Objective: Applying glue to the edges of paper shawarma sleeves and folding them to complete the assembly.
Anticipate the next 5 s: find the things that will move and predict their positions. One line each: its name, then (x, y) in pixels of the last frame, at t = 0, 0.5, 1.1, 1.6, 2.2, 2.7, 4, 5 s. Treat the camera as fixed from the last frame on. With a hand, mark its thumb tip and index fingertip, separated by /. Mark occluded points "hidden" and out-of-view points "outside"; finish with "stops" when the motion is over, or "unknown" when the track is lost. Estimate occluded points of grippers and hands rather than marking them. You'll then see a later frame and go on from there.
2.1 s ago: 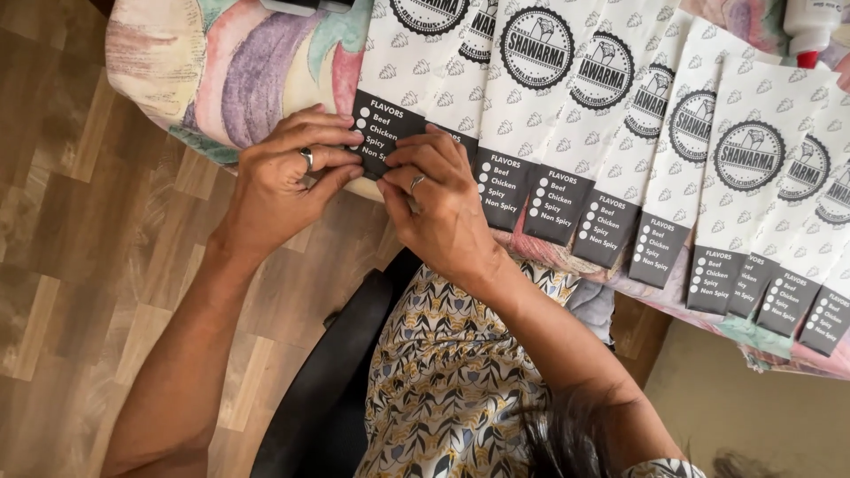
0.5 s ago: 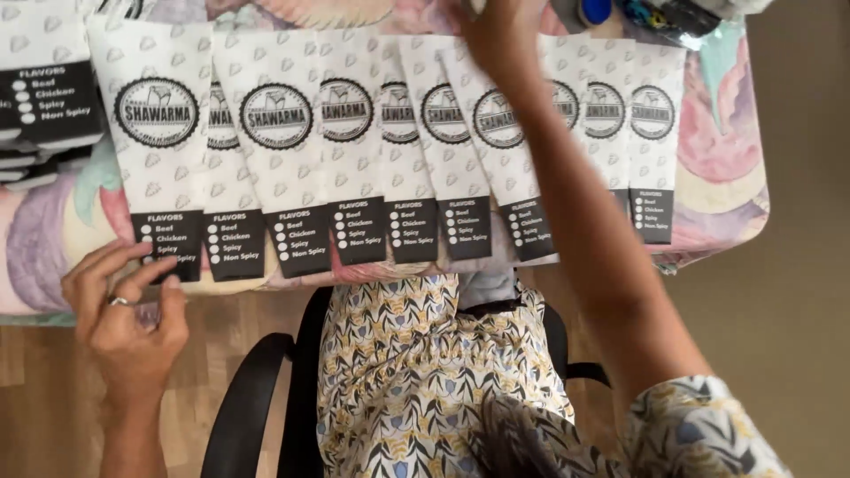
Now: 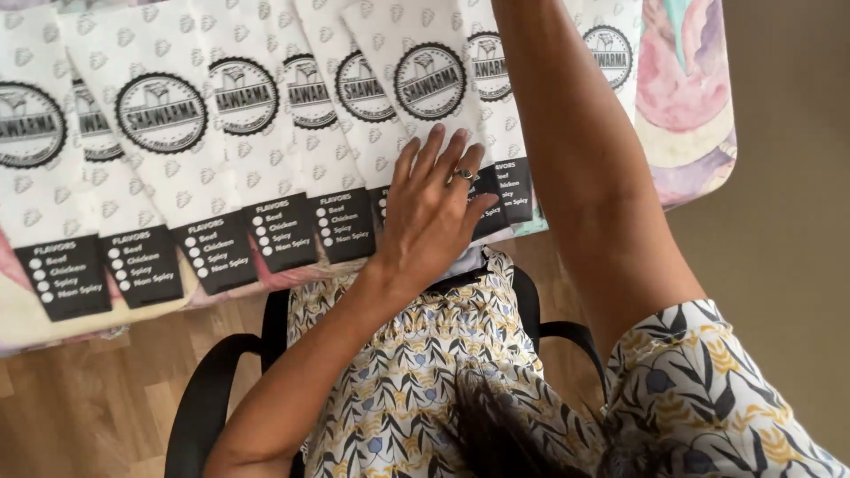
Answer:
white glue bottle with red nozzle: hidden hidden (795, 202) (738, 201) (723, 212) (745, 215) (748, 225) (669, 218)
left hand: (486, 199)/(475, 152) (449, 200)/(471, 152) (611, 198)/(614, 194) (603, 214)/(613, 187) (596, 218)/(614, 184) (603, 223)/(615, 185) (591, 185)/(597, 179) (542, 229)/(558, 201)

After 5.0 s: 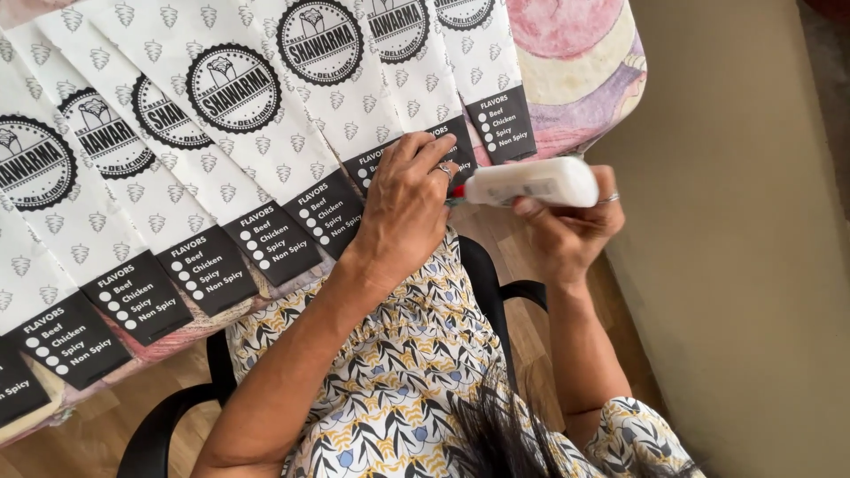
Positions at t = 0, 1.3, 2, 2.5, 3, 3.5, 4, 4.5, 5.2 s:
white glue bottle with red nozzle: (531, 183) (526, 186) (496, 193) (502, 191) (510, 193) (487, 195) (487, 193) (475, 202) (438, 220)
left hand: (442, 206)/(448, 173) (440, 174)/(450, 171) (399, 220)/(397, 203) (398, 227)/(395, 202) (398, 212)/(397, 201) (401, 212)/(396, 202) (403, 216)/(395, 201) (343, 233)/(342, 228) (341, 265)/(340, 234)
right hand: (510, 197)/(552, 179) (505, 198)/(549, 179) (477, 212)/(518, 187) (479, 207)/(518, 183) (486, 204)/(532, 183) (470, 210)/(507, 190) (471, 208)/(509, 183) (467, 220)/(508, 192) (418, 244)/(450, 207)

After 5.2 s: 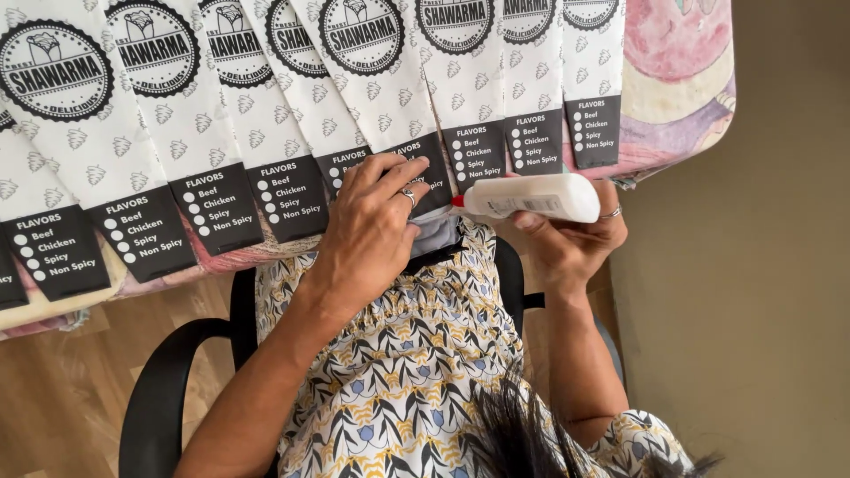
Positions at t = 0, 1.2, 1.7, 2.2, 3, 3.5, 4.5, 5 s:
white glue bottle with red nozzle: (531, 198) (527, 197) (565, 191) (470, 204) (417, 216) (457, 214) (489, 203) (382, 212)
left hand: (412, 226)/(422, 195) (422, 195)/(425, 199) (417, 189)/(427, 192) (370, 230)/(368, 215) (367, 242)/(365, 211) (365, 222)/(368, 210) (355, 210)/(362, 212) (306, 247)/(304, 227)
right hand: (506, 216)/(545, 187) (506, 212)/(540, 187) (553, 207)/(602, 182) (454, 230)/(493, 192) (401, 243)/(432, 204) (439, 236)/(476, 200) (475, 224)/(515, 196) (371, 242)/(402, 203)

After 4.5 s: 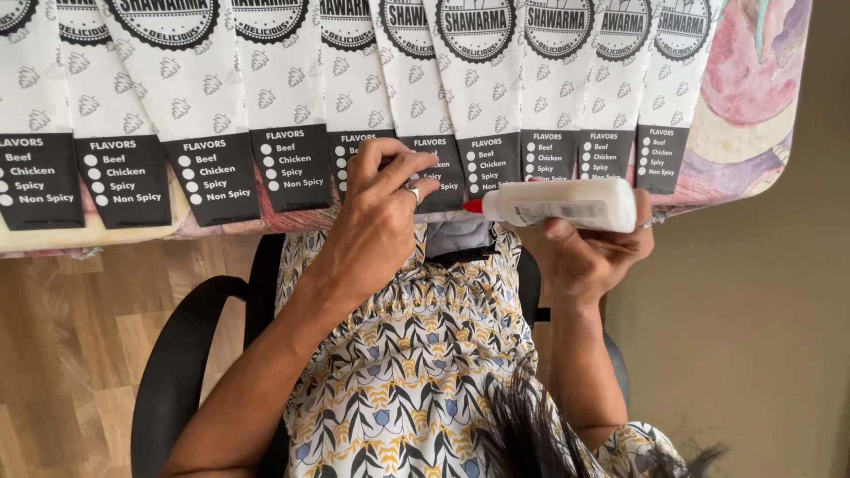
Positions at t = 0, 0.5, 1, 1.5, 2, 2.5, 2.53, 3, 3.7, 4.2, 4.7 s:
white glue bottle with red nozzle: (560, 204) (458, 195) (463, 196) (472, 192) (428, 200) (417, 204) (426, 203) (443, 185) (388, 179) (390, 179) (338, 191)
left hand: (423, 189)/(428, 193) (366, 218)/(370, 197) (352, 219)/(365, 191) (360, 210)/(364, 191) (342, 205)/(364, 194) (340, 198)/(365, 192) (339, 197)/(365, 192) (297, 192)/(299, 183) (291, 229)/(286, 190) (290, 214)/(287, 189) (272, 202)/(290, 190)
right hand: (543, 223)/(587, 202) (441, 222)/(481, 189) (441, 219)/(475, 182) (449, 215)/(486, 177) (410, 225)/(447, 187) (395, 228)/(432, 190) (405, 226)/(441, 190) (428, 210)/(466, 175) (378, 206)/(405, 166) (377, 206)/(408, 160) (315, 221)/(345, 177)

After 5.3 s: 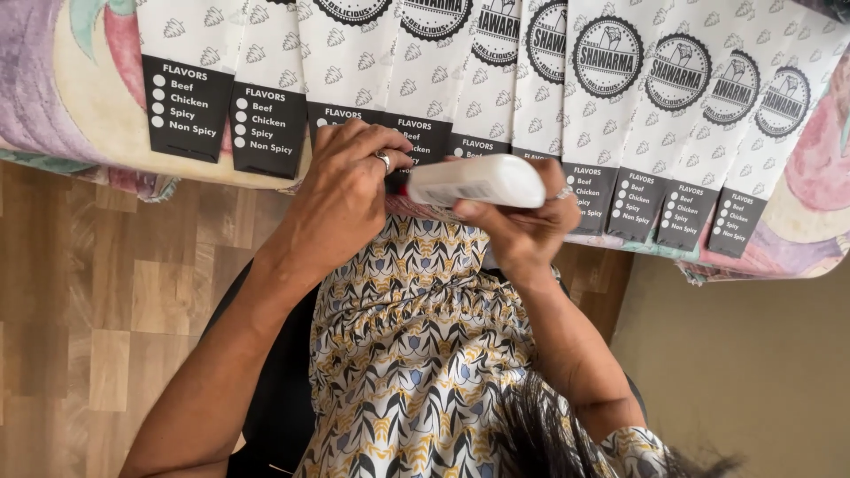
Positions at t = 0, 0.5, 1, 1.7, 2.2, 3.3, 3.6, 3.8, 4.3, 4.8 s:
white glue bottle with red nozzle: (475, 182) (480, 163) (374, 155) (431, 159) (384, 158) (407, 136) (333, 131) (297, 127) (300, 127) (326, 131)
left hand: (379, 170)/(403, 175) (335, 166)/(334, 158) (317, 203)/(330, 162) (330, 185)/(332, 156) (310, 186)/(333, 153) (255, 145)/(252, 133) (251, 172)/(254, 140) (242, 182)/(247, 140) (237, 184)/(246, 143) (242, 161)/(250, 141)
right hand: (453, 202)/(493, 171) (465, 188)/(508, 153) (368, 188)/(394, 179) (415, 189)/(444, 168) (378, 189)/(402, 173) (394, 165)/(437, 142) (326, 163)/(349, 149) (286, 162)/(309, 147) (299, 162)/(319, 153) (315, 166)/(343, 145)

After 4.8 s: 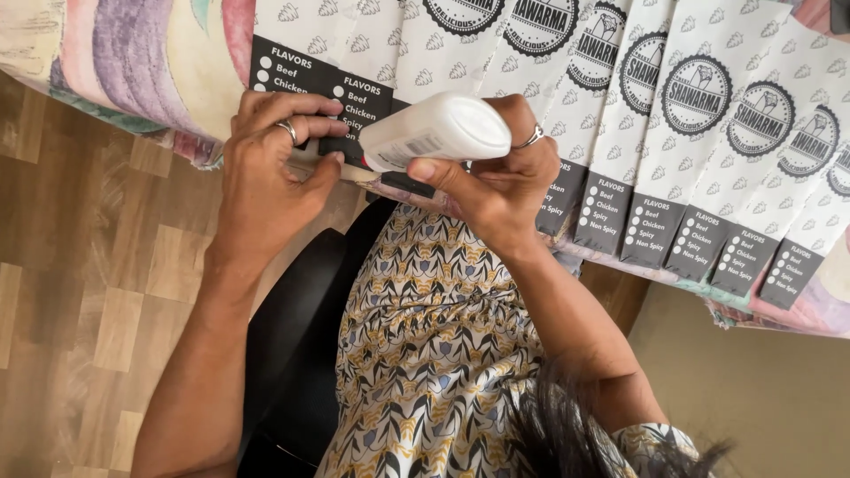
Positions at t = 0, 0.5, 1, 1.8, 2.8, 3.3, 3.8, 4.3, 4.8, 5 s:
white glue bottle with red nozzle: (433, 134) (427, 136) (389, 130) (428, 145) (469, 118) (325, 88) (322, 85) (316, 80) (322, 89) (323, 89)
printed paper shawarma sleeve: (305, 13) (305, 13) (305, 13) (305, 13) (305, 13) (326, 9) (321, 11) (324, 7) (326, 14) (327, 14)
left hand: (333, 150)/(345, 132) (308, 145)/(346, 129) (296, 142)/(333, 124) (331, 151)/(347, 116) (267, 102)/(269, 92) (246, 133)/(259, 91) (239, 148)/(260, 90) (253, 135)/(261, 87) (248, 123)/(262, 90) (229, 119)/(262, 92)
right hand: (415, 166)/(446, 149) (414, 166)/(437, 155) (378, 162)/(399, 142) (410, 174)/(441, 153) (456, 148)/(506, 130) (307, 122)/(337, 83) (303, 120)/(328, 94) (299, 113)/(319, 77) (306, 125)/(339, 82) (304, 122)/(336, 80)

